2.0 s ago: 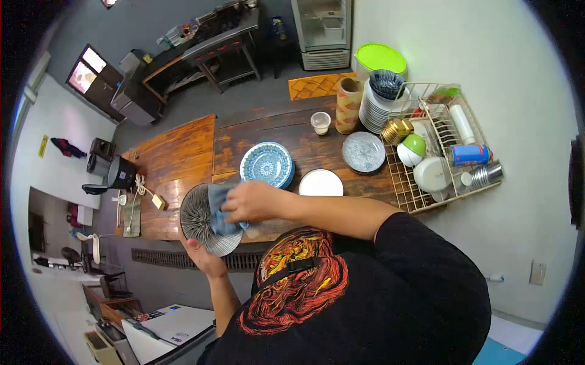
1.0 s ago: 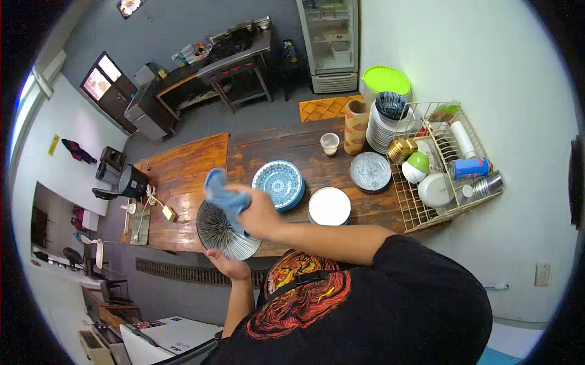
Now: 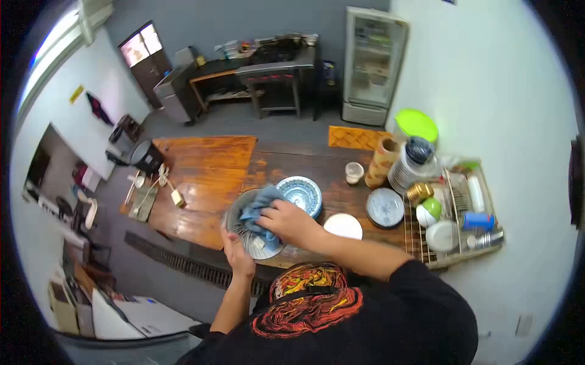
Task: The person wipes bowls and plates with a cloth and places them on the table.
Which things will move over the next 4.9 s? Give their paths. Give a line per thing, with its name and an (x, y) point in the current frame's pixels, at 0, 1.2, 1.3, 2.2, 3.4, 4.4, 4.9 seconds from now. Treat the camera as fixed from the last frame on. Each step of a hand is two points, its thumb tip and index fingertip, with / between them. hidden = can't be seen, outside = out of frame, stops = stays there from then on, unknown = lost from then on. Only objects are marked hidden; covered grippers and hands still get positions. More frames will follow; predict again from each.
white bowl with dark striped interior: (252, 224) (253, 226) (253, 230) (265, 226) (285, 216) (283, 227) (251, 232)
blue cloth: (261, 213) (270, 198) (257, 201) (294, 188) (306, 240) (308, 245) (274, 221)
left hand: (226, 240)/(229, 220) (232, 231)/(228, 208) (234, 231)/(231, 209) (247, 227)/(243, 210) (277, 220)/(269, 207) (270, 233)/(262, 217) (244, 240)/(235, 225)
right hand: (269, 225)/(262, 220) (287, 198)/(276, 186) (273, 202)/(258, 192) (292, 186)/(296, 183) (312, 242)/(296, 238) (318, 250)/(301, 246) (294, 219)/(272, 216)

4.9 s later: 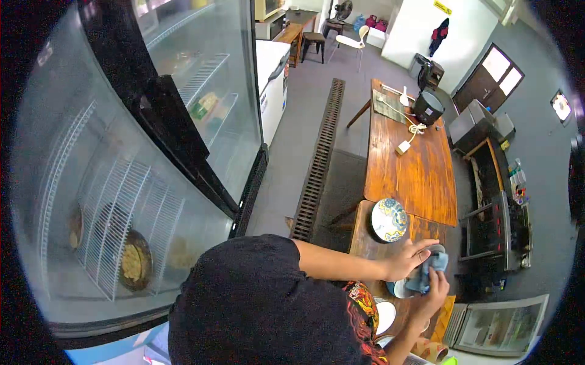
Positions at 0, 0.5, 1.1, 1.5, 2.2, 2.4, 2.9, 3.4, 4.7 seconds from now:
white bowl with dark striped interior: (430, 257) (411, 269) (422, 249) (417, 262) (414, 268) (418, 264) (419, 251) (420, 250) (420, 263)
blue cloth: (426, 272) (436, 262) (404, 273) (453, 267) (443, 264) (450, 263) (421, 273) (413, 265) (463, 267)
left hand: (426, 253)/(433, 241) (423, 246)/(431, 233) (411, 241)/(420, 227) (415, 246)/(422, 237) (422, 245)/(428, 233) (420, 247)/(426, 237) (416, 241)/(421, 228) (413, 241)/(419, 232) (420, 238)/(427, 237)
right hand: (425, 289)/(433, 272) (432, 266)/(433, 256) (400, 288)/(400, 270) (445, 283)/(455, 265) (446, 267)/(447, 255) (443, 267)/(451, 263) (420, 292)/(419, 274) (404, 281)/(409, 263) (451, 280)/(455, 267)

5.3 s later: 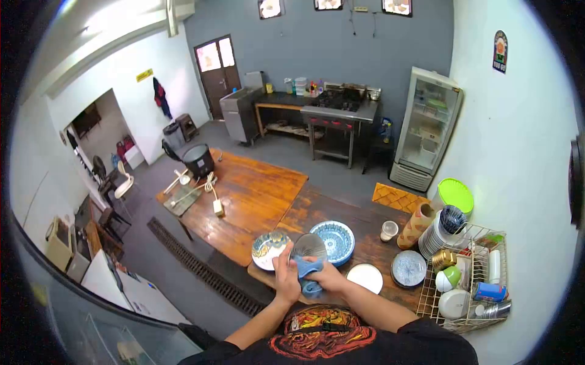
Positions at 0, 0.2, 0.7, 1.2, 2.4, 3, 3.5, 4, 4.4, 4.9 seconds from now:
white bowl with dark striped interior: (308, 252) (304, 246) (343, 245) (340, 249) (331, 261) (328, 259) (336, 272) (339, 266) (353, 262) (345, 269)
blue cloth: (308, 275) (326, 245) (331, 252) (374, 231) (317, 247) (317, 258) (344, 261) (338, 282) (337, 267) (355, 255)
left hand: (294, 261)/(290, 246) (296, 257)/(298, 239) (320, 247)/(324, 232) (327, 239)/(331, 228) (300, 252)/(312, 249) (298, 256)/(310, 248) (315, 263)/(323, 251) (317, 261)/(322, 249) (323, 258)/(331, 248) (325, 260)/(329, 249)
right hand: (305, 276)/(298, 260) (327, 249)/(322, 235) (333, 265)/(329, 246) (376, 244)/(370, 236) (315, 258)/(324, 243) (323, 269)/(323, 251) (346, 280)/(346, 261) (351, 288)/(342, 273) (342, 282)/(340, 261) (359, 266)/(362, 249)

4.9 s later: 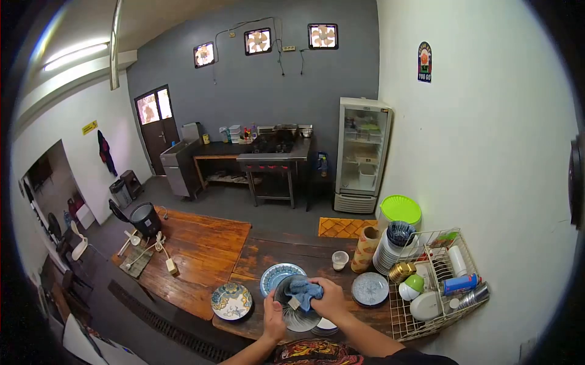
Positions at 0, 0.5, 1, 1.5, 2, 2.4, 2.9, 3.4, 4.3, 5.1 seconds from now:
white bowl with dark striped interior: (298, 306) (292, 304) (291, 300) (289, 296) (299, 298) (295, 306) (287, 303) (296, 312) (294, 301) (279, 291)
blue cloth: (304, 291) (302, 307) (286, 318) (289, 308) (285, 306) (299, 299) (301, 316) (300, 285) (314, 276) (305, 298)
left hand: (276, 302)/(279, 290) (267, 300)/(272, 290) (268, 303)/(272, 292) (268, 302)/(269, 287) (272, 304)/(273, 291) (276, 306)/(276, 292) (263, 304)/(268, 290) (269, 301)/(279, 289) (270, 318)/(265, 293) (266, 316)/(248, 294)
right hand: (311, 300)/(309, 285) (310, 318)/(303, 304) (291, 326)/(284, 312) (299, 316)/(295, 302) (294, 319)/(287, 303) (309, 305)/(305, 289) (315, 319)/(303, 310) (317, 298)/(303, 290) (320, 293)/(317, 284) (301, 308)/(309, 306)

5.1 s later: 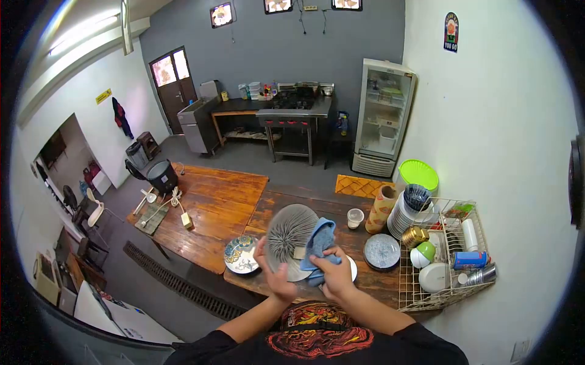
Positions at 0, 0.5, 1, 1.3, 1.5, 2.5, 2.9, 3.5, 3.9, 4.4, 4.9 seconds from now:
white bowl with dark striped interior: (292, 240) (309, 214) (288, 248) (283, 241) (286, 230) (285, 237) (283, 236) (301, 272) (298, 276) (287, 229) (294, 242)
blue cloth: (319, 249) (344, 218) (318, 267) (354, 237) (300, 251) (319, 252) (332, 244) (297, 241) (296, 238) (316, 259) (322, 235)
left hand: (277, 266)/(261, 241) (290, 256)/(311, 252) (262, 243)/(285, 230) (268, 250)/(275, 231) (289, 259)/(294, 238) (283, 270)/(278, 240) (280, 254)/(281, 233) (263, 248)/(291, 238) (271, 248)/(291, 241) (277, 245)/(277, 228) (285, 247)/(291, 240)
right hand: (314, 259)/(322, 258) (347, 235)/(353, 236) (334, 272)/(337, 271) (350, 251)/(361, 239) (316, 267)/(315, 251) (319, 252)/(314, 245) (337, 253)/(336, 235) (316, 253)/(300, 251) (314, 253)/(299, 247) (316, 256)/(311, 250) (327, 251)/(328, 238)

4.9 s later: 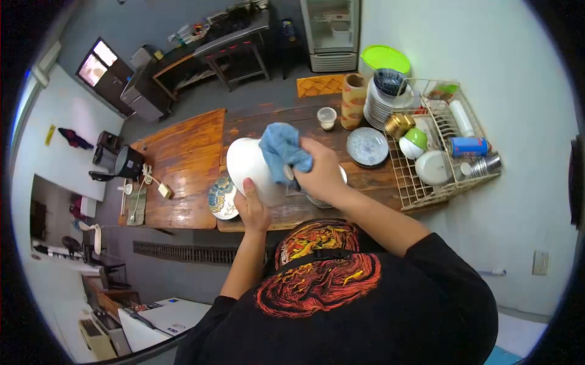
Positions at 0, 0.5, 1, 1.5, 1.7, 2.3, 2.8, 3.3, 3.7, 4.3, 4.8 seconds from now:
white bowl with dark striped interior: (256, 170) (238, 183) (260, 207) stops
blue cloth: (283, 151) (328, 194) (387, 232) (366, 215) (353, 204) (332, 184) (326, 162) (369, 153) (385, 156) (362, 169) (341, 152)
left hand: (245, 181)/(252, 168) (240, 182)/(235, 184) (273, 219)/(271, 212) (272, 218)/(275, 209) (270, 217)/(273, 208) (270, 222)/(272, 212) (275, 158)/(306, 150) (353, 153)/(345, 132) (363, 167)/(345, 141) (362, 168)/(348, 125) (295, 152)/(297, 144)
right hand: (295, 169)/(291, 152) (341, 201)/(330, 188) (389, 234)/(389, 226) (382, 211)/(371, 208) (374, 200)/(359, 195) (335, 203)/(342, 176) (329, 193)/(326, 170) (387, 201)/(384, 189) (402, 156)/(397, 145) (373, 139)/(366, 131) (379, 127)/(373, 122)

